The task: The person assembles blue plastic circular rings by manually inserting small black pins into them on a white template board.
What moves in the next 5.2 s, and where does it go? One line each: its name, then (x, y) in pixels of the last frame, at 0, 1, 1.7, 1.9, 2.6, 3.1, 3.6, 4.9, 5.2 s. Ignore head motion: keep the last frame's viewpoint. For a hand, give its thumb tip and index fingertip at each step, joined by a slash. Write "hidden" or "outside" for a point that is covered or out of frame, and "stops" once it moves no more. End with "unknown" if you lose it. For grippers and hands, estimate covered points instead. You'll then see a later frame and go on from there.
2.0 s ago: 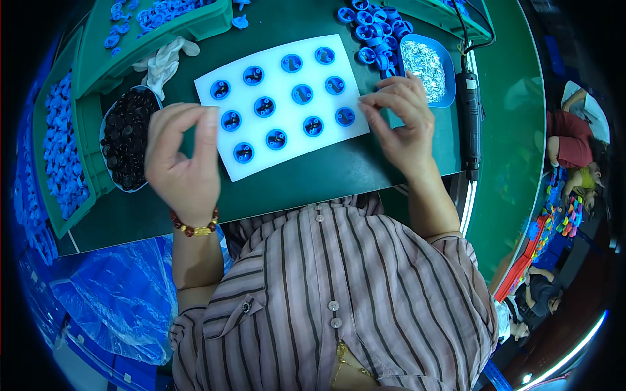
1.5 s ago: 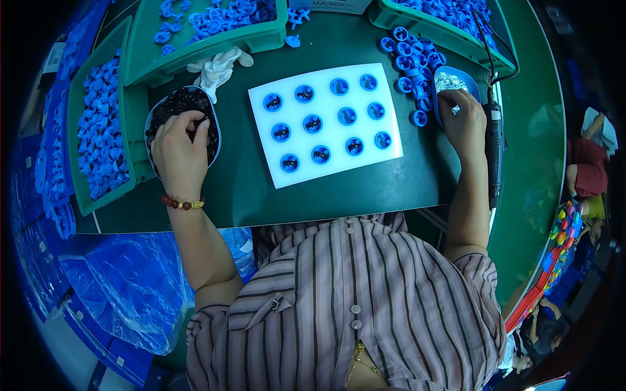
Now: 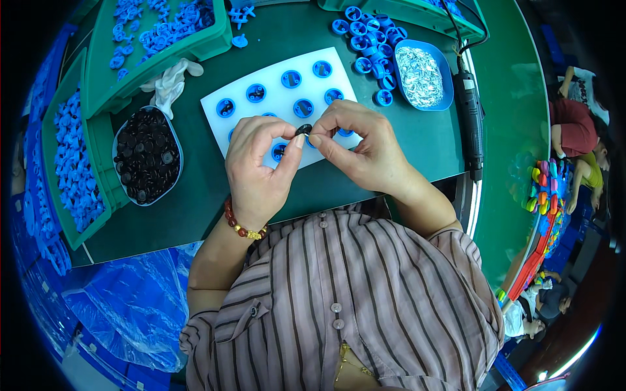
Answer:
small black plastic disc: (304, 129) (307, 141) (326, 112) (320, 104) (306, 107) (308, 112) stops
small silver metal pin: (308, 136) (310, 141) (327, 113) (321, 105) (307, 108) (308, 113) stops
left hand: (296, 139)/(289, 131) (306, 151)/(299, 133) (291, 137)/(288, 114) (290, 125)/(293, 106) (280, 106)/(273, 98) (241, 87)/(232, 83) (206, 88)/(198, 86) (162, 127)/(157, 121) (158, 123)/(156, 121)
right hand: (316, 141)/(321, 140) (318, 143)/(320, 135) (335, 118)/(339, 109) (333, 109)/(336, 102) (321, 114)/(321, 106) (330, 103)/(332, 97) (289, 98)/(288, 92) (416, 75)/(419, 72) (418, 80)/(418, 74)

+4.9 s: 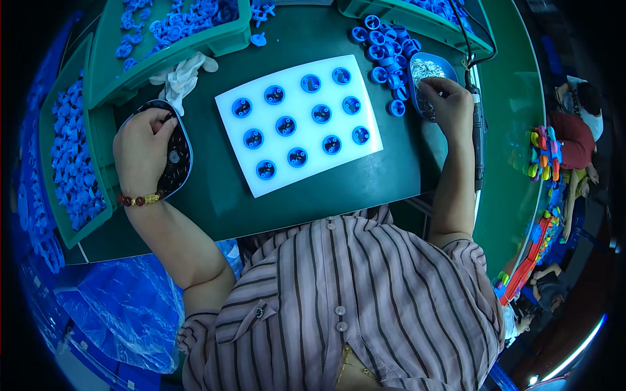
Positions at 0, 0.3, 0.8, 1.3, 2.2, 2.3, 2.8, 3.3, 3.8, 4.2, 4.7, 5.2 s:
small black plastic disc: hidden hidden hidden (306, 138) (316, 139) (311, 139) (320, 153) (329, 154) (367, 96) (337, 94) (331, 100) (336, 91)
small silver metal pin: hidden hidden hidden (318, 148) (325, 144) (323, 148) (324, 158) (332, 159) (371, 99) (341, 95) (333, 101) (339, 93)
left hand: (167, 123)/(162, 116) (163, 118)/(161, 116) (169, 120)/(163, 115) (293, 146)/(290, 138) (299, 142)/(299, 136) (298, 140)/(295, 134) (317, 158)/(309, 141) (317, 156)/(308, 126) (321, 103)/(318, 92) (282, 107)/(286, 100) (248, 145)/(246, 138) (172, 134)/(168, 126)
right hand: (424, 85)/(427, 81) (426, 89)/(426, 83) (421, 80)/(423, 72) (319, 148)/(324, 147) (318, 145)/(325, 146) (318, 143)/(328, 141) (323, 150)/(327, 141) (331, 150)/(336, 142) (360, 95)/(366, 86) (339, 96)/(340, 89) (334, 102)/(334, 95) (447, 92)/(448, 88)

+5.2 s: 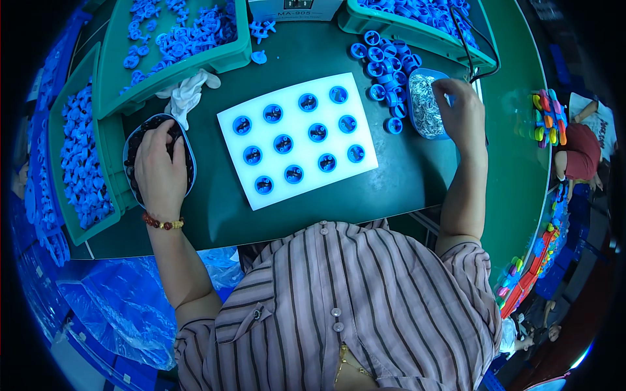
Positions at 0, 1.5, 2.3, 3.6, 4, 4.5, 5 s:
small black plastic disc: hidden (304, 132) (305, 136) hidden hidden hidden (339, 65)
small silver metal pin: hidden (311, 135) (307, 139) hidden hidden hidden (341, 67)
left hand: (172, 138)/(169, 131) (298, 141)/(298, 131) (296, 143)/(296, 130) (275, 119)/(266, 118) (283, 124)/(276, 116) (277, 147)/(277, 115) (298, 100)/(296, 83)
right hand: (434, 90)/(434, 85) (316, 143)/(326, 138) (312, 146)/(318, 141) (291, 124)/(291, 116) (293, 136)/(291, 130) (316, 152)/(316, 144) (351, 72)/(353, 66)

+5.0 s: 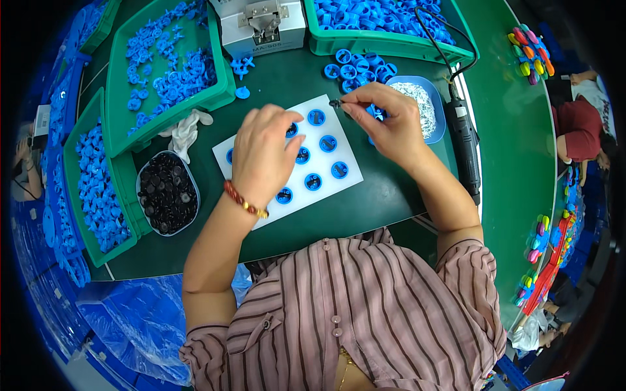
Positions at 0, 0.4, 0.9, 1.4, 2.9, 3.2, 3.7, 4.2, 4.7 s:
small black plastic disc: (291, 129) (291, 129) (291, 129) (291, 129) (291, 129) (291, 129) (293, 130) (291, 130) (282, 156)
small silver metal pin: (291, 130) (291, 130) (291, 130) (291, 130) (291, 130) (291, 130) (293, 130) (291, 131) (283, 157)
small black plastic disc: (335, 104) (334, 107) (318, 117) (322, 111) (318, 117) (319, 117) hidden hidden hidden
small silver metal pin: (336, 106) (336, 108) (319, 118) (324, 112) (319, 118) (320, 118) hidden hidden hidden
left hand: (299, 139)/(296, 123) (318, 124)/(316, 116) (261, 141)/(259, 132) (302, 144)/(300, 134) (261, 147)/(257, 143) (254, 153)/(250, 150) (257, 153)/(254, 150) (270, 156)/(266, 153) (286, 165)/(279, 149)
right hand: (347, 109)/(348, 103) (344, 111)/(345, 105) (331, 120)/(330, 113) (334, 115)/(334, 108) (331, 121)/(329, 115) (333, 120)/(331, 114) (303, 129)/(297, 123) (300, 128)/(297, 122) (290, 158)/(287, 150)

